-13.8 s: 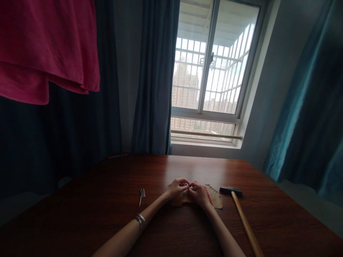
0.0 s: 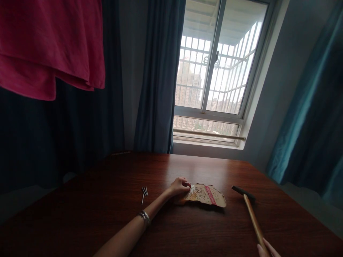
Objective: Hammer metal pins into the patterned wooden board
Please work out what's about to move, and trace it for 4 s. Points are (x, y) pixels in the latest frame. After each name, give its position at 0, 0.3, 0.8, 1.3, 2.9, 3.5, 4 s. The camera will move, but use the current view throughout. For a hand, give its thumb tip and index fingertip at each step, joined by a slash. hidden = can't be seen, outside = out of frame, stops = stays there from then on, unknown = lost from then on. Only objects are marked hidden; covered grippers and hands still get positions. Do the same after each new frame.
metal pin: (144, 191) (144, 191) (144, 191) (144, 191) hidden (148, 190) (156, 187)
metal pin: (147, 191) (147, 191) (147, 191) (147, 191) (147, 191) (150, 191) (158, 188)
left hand: (190, 189)/(191, 188) (189, 189)/(191, 188) (190, 189)/(191, 188) (189, 189)/(191, 187) (153, 191)/(155, 185) (152, 196)/(152, 192) (152, 186)/(149, 183)

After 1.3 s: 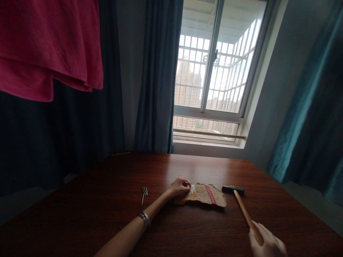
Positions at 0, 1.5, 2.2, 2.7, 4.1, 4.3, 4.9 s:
metal pin: (143, 199) (143, 199) hidden hidden (197, 178) (196, 180) (193, 182)
metal pin: (144, 191) hidden (148, 191) (155, 188) stops
metal pin: (146, 191) (146, 191) (149, 191) (158, 188) stops
left hand: (189, 188)/(191, 187) (153, 192)/(155, 185) (152, 196)/(152, 193) (151, 186)/(148, 183) (190, 178)/(190, 175) (189, 176)/(190, 173) (190, 184)/(192, 178)
right hand: (252, 231)/(251, 223) (201, 188)/(201, 190) (201, 188)/(201, 190) (202, 188)/(201, 190) (196, 181)/(195, 180) (196, 181)/(195, 181) (194, 183)/(192, 184)

